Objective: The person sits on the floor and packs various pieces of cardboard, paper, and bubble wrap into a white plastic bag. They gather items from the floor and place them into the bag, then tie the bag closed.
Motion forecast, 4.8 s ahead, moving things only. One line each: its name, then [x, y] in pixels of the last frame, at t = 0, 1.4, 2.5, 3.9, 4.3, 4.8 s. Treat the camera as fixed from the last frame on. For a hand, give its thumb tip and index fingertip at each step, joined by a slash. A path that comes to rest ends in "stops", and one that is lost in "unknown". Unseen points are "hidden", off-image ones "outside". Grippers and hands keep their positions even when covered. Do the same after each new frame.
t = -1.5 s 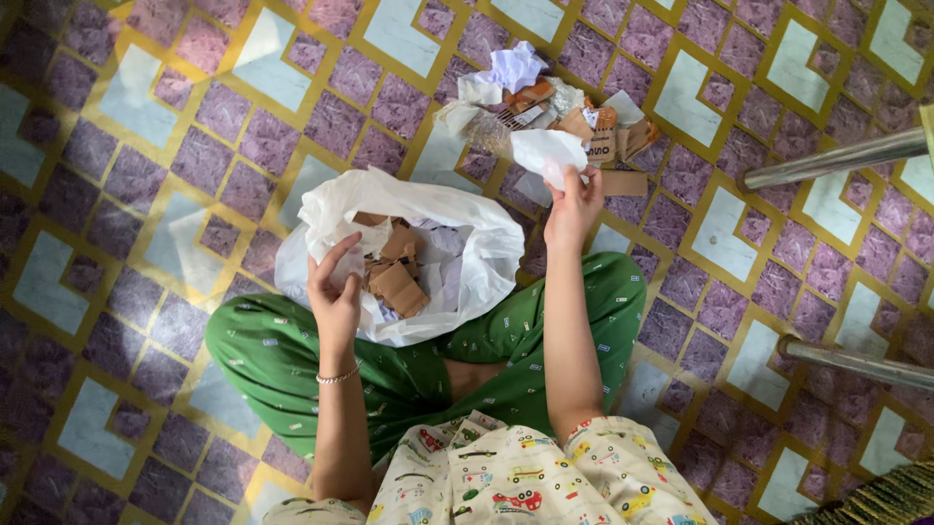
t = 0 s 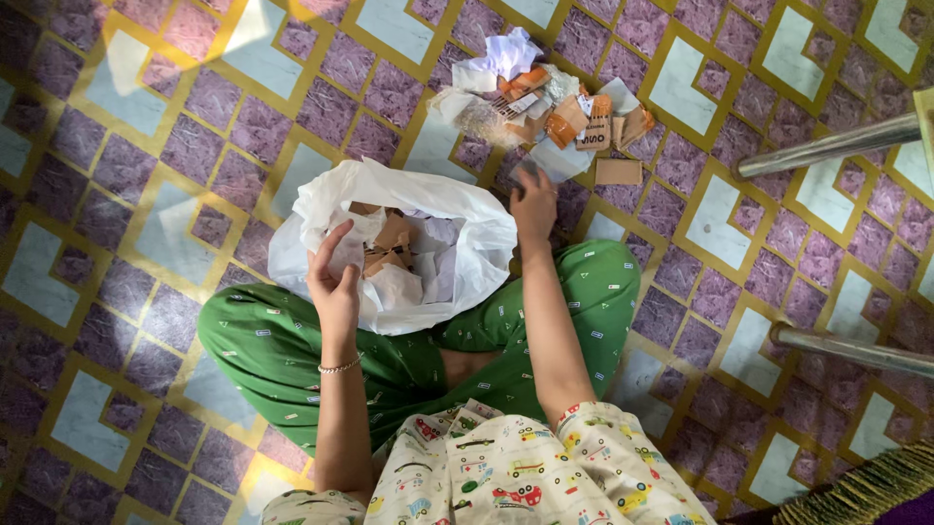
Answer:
small translucent square sheet: [524, 174] [398, 250] [403, 233] stops
translucent white wrapping sheet: [558, 159] [558, 159] [563, 155] [388, 267] [389, 259] [389, 259]
right hand: [515, 190]/[520, 171] [407, 285]/[399, 270] [507, 189]/[540, 158] [419, 288]/[417, 280] [523, 225]/[522, 221] [543, 186]/[558, 180]

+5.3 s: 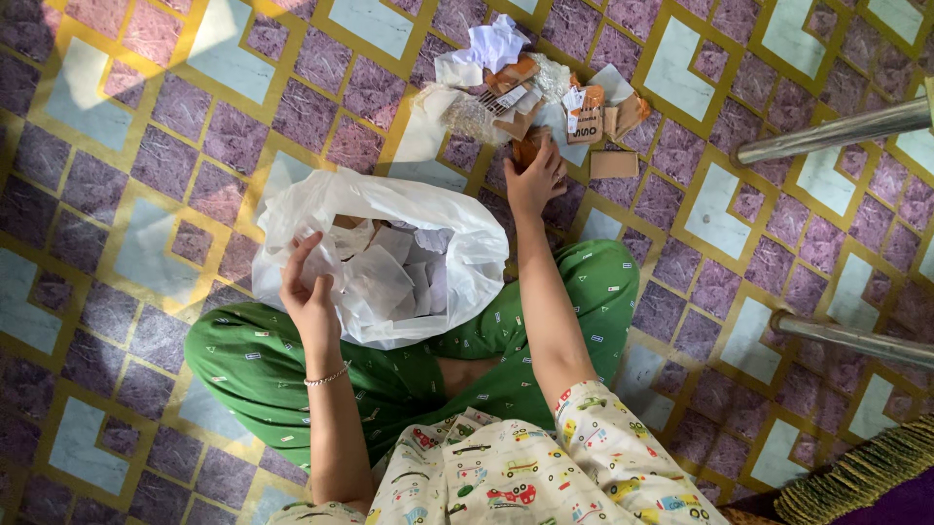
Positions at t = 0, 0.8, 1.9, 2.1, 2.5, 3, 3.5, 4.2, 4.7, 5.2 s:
orange-taped cardboard piece: [528, 147] [523, 178] [375, 299] stops
plain brown cardboard rectangle: [614, 163] [614, 163] [614, 163] [598, 172] [597, 175] [554, 167] [383, 251] stops
left hand: [328, 280]/[319, 240] [330, 281]/[318, 241] [347, 278]/[339, 239] [353, 274]/[347, 237] [355, 270]/[350, 239] [351, 271]/[344, 234] [340, 279]/[327, 239] [337, 279]/[327, 239] stops
right hand: [506, 162]/[547, 135] [505, 198]/[550, 173] [556, 219]/[568, 190] [590, 190]/[604, 161] [596, 188]/[608, 155] [562, 176]/[571, 164] [435, 239]/[433, 218] [493, 179]/[493, 168] [457, 147]/[460, 102] [473, 136]/[476, 129]

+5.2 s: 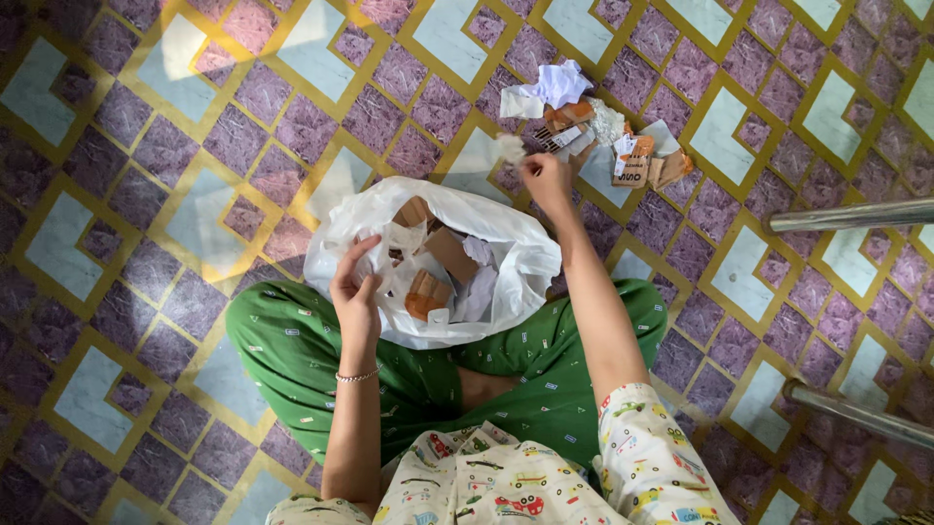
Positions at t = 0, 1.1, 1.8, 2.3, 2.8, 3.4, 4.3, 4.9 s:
whitish bubble wrap piece: [509, 150] [414, 282] stops
brown cardboard strip with black print: [549, 139] [549, 139] [549, 139] [542, 138] [530, 161] [527, 164] [536, 197] [433, 270]
orange cardboard piece with bold lettering: [569, 114] [569, 114] [569, 114] [569, 114] [535, 125] stops
right hand: [522, 167]/[525, 161] [496, 247]/[491, 238] [545, 215]/[549, 205] [531, 187]/[539, 149] [538, 183]/[541, 171] [512, 183]/[539, 145] [553, 196]/[560, 181] [563, 181]/[573, 169]

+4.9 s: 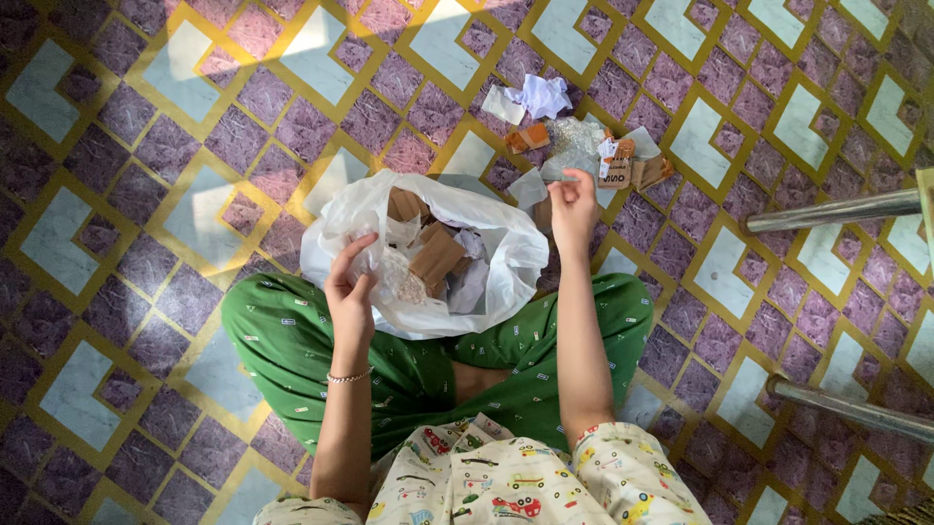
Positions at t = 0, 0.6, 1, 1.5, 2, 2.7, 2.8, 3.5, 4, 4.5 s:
white plastic bag: [423, 254] [419, 263] [418, 267] [418, 260] [419, 262] [396, 261] [397, 263] [403, 261] [409, 265] [407, 257]
orange cardboard piece with bold lettering: [527, 137] [532, 136] [521, 144] [497, 161] [417, 236] stops
small translucent square sheet: [528, 190] [528, 190] [528, 190] [528, 190] [528, 190] [513, 192] [510, 195] [508, 197] [511, 186] [458, 235]
left hand: [374, 282]/[372, 240] [379, 275]/[382, 239] [376, 277]/[377, 239] [374, 286]/[373, 246] [360, 289]/[351, 247] [310, 279]/[301, 246] [312, 280]/[304, 248] [326, 276]/[323, 247] [334, 281]/[331, 254] [371, 286]/[370, 247]
right hand: [554, 184]/[564, 173] [511, 161]/[508, 134] [503, 156]/[503, 152] [512, 170]/[512, 149] [512, 206]/[508, 200] [510, 209]/[524, 175] [504, 212]/[517, 176] [515, 188]/[524, 169] [513, 180]/[519, 177] [456, 232]/[457, 218]

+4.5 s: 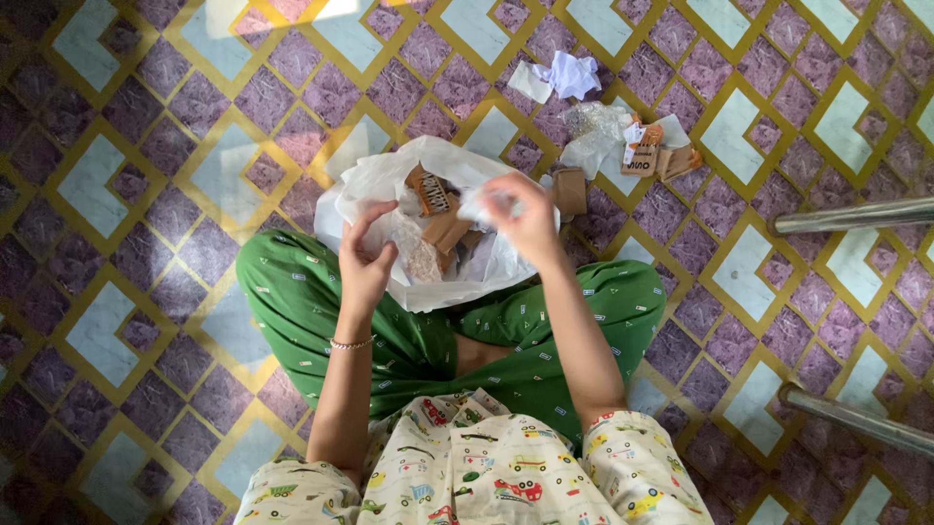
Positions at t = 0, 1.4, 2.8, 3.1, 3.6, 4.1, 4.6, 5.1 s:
small translucent square sheet: [483, 206] [437, 261] hidden hidden hidden hidden hidden hidden
folded brown cardboard piece: [569, 191] [564, 183] [461, 231] stops
translucent white scrap: [546, 182] [546, 182] [546, 182] [546, 182] [538, 200] [566, 183] [439, 215] [434, 274]
right hand: [482, 202]/[483, 188] [543, 202]/[583, 177] [575, 182]/[578, 174] [583, 187]/[591, 179] [526, 216]/[550, 194] [558, 179]/[568, 180] [448, 216]/[455, 206] [556, 173]/[556, 166]

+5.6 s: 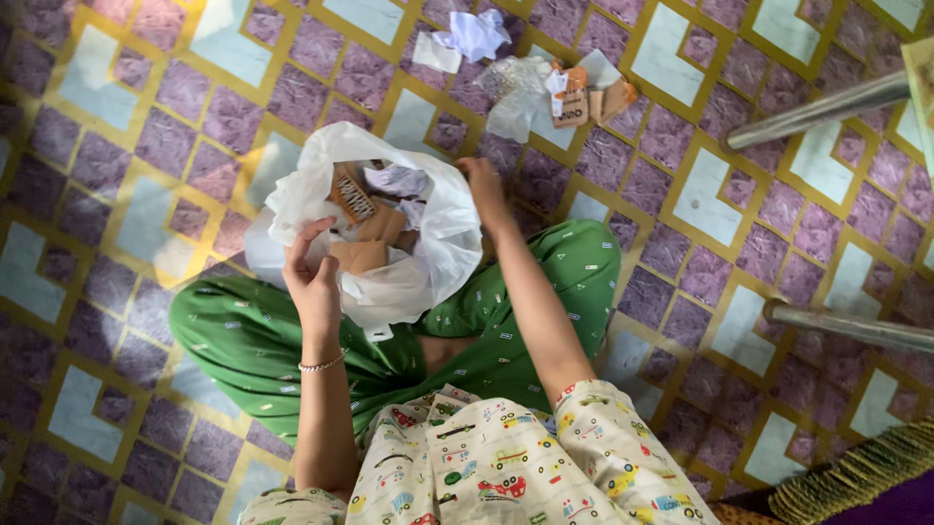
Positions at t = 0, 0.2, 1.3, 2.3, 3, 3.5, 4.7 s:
white plastic bag: [368, 229] [362, 232] [372, 228] [354, 219] [355, 210] [353, 216] [366, 202]
cardboard piece printed OVIO: [569, 105] [569, 105] [569, 105] [569, 105] [569, 105] [569, 105] [505, 163]
clear bubble wrap piece: [515, 95] [515, 95] [515, 95] [515, 95] [515, 95] [518, 85] [508, 113]
left hand: [335, 265]/[330, 225] [335, 262]/[330, 224] [333, 264]/[329, 225] [286, 251]/[252, 202] [315, 231]/[299, 182] [320, 223]/[307, 176] [317, 244]/[299, 199]
right hand: [454, 174]/[457, 159] [451, 175]/[455, 171] [402, 210]/[409, 188] [459, 172]/[457, 155] [516, 135]/[529, 106] [505, 112]/[517, 79] [523, 149]/[521, 150]

